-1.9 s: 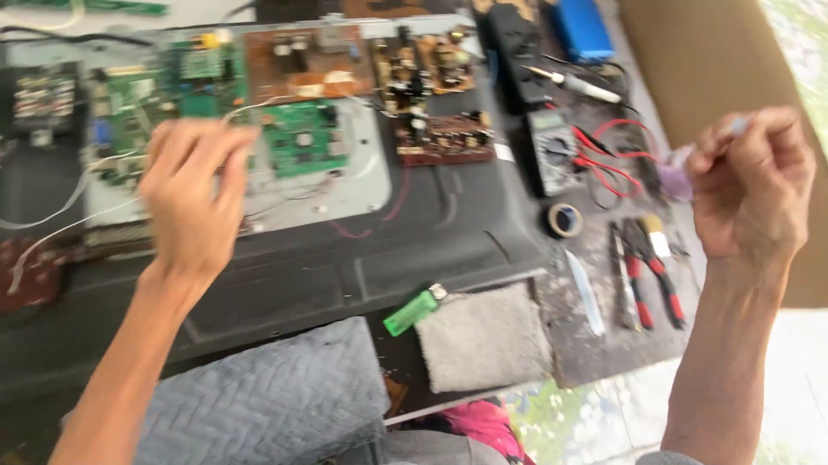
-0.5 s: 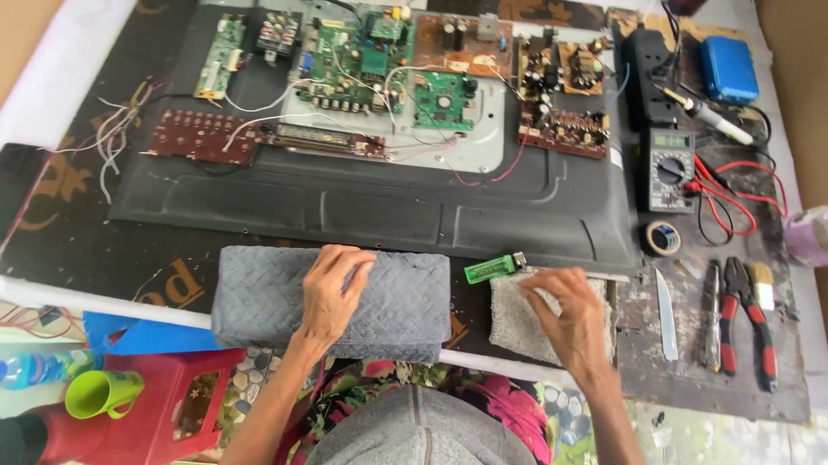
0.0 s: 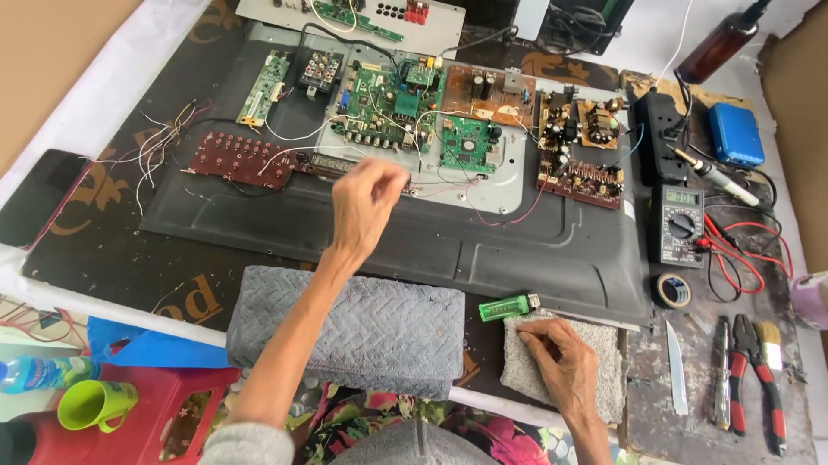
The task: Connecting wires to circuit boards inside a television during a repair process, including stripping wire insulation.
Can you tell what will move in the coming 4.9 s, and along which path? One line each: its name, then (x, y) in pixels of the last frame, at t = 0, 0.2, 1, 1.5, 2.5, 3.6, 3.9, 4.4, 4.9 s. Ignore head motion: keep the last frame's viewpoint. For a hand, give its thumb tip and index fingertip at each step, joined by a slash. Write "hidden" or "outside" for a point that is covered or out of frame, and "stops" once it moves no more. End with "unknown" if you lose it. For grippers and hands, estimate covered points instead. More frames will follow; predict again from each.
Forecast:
thin white wire: (440, 114) (444, 115) (440, 127) (439, 129) (441, 126) (454, 152) (453, 152) (458, 143) (461, 145)
thin black wire: (453, 180) (453, 180) (453, 180) (453, 180) (453, 180) (490, 180) (494, 176) stops
left hand: (397, 177)/(401, 183) (419, 110)/(421, 122) (421, 121)/(420, 127) (422, 119)/(418, 126) (436, 113)/(440, 104) (441, 123)/(455, 112) (443, 124)/(457, 112) (449, 120)/(458, 107) (455, 116)/(462, 104)
right hand: (522, 337)/(521, 330) (532, 332)/(527, 326) (475, 107)/(477, 109) (490, 104)/(491, 107) (456, 145)/(455, 134) (493, 140)/(491, 124) (493, 135)/(494, 125) (488, 132)/(489, 126) (484, 127)/(486, 121)

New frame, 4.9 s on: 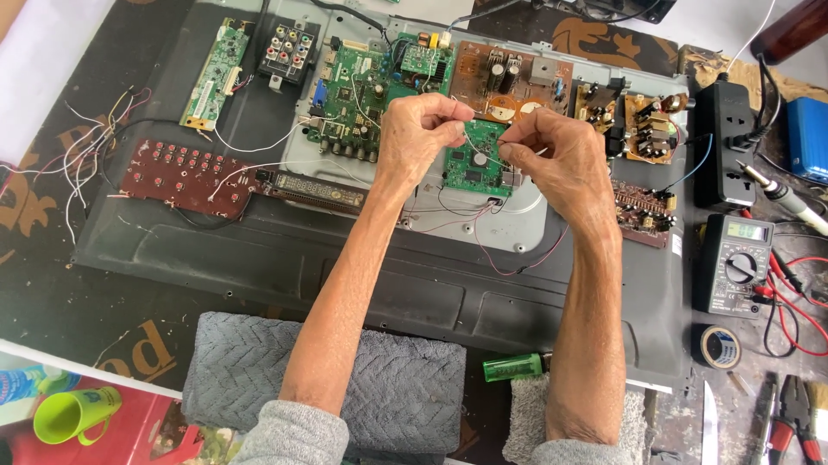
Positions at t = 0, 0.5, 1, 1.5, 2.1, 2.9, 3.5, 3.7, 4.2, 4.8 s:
thin white wire: (468, 138) (472, 138) (475, 140) (502, 130) (466, 103) stops
thin black wire: (505, 194) (501, 195) (500, 195) (502, 184) (510, 190) (509, 190) (511, 192) (510, 189) (498, 194) (486, 222)
left hand: (460, 127)/(470, 112) (464, 119)/(473, 104) (463, 115)/(473, 101) (496, 137)/(496, 133) (454, 105)/(456, 106) (455, 105)/(458, 110) stops
right hand: (499, 150)/(502, 142) (503, 152)/(501, 153) (499, 152)/(499, 155) (506, 134)/(509, 137) (526, 143)/(523, 136) (521, 144)/(523, 134) (522, 145)/(523, 133) (516, 140)/(516, 131) (490, 152)/(488, 130) (471, 212)/(461, 203)

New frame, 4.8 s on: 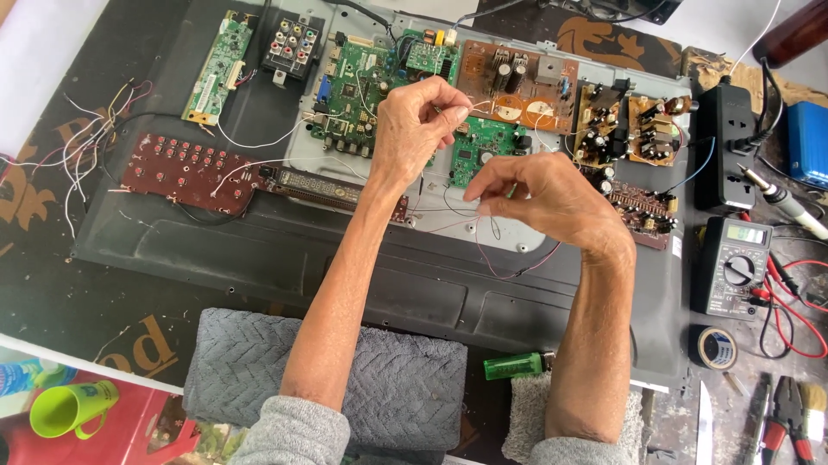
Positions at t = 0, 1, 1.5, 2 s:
thin black wire: (493, 222) (527, 185) (535, 179) (539, 180)
right hand: (478, 212)/(468, 202) (539, 143)/(536, 139) (551, 139)/(547, 135) (552, 138)/(550, 136)

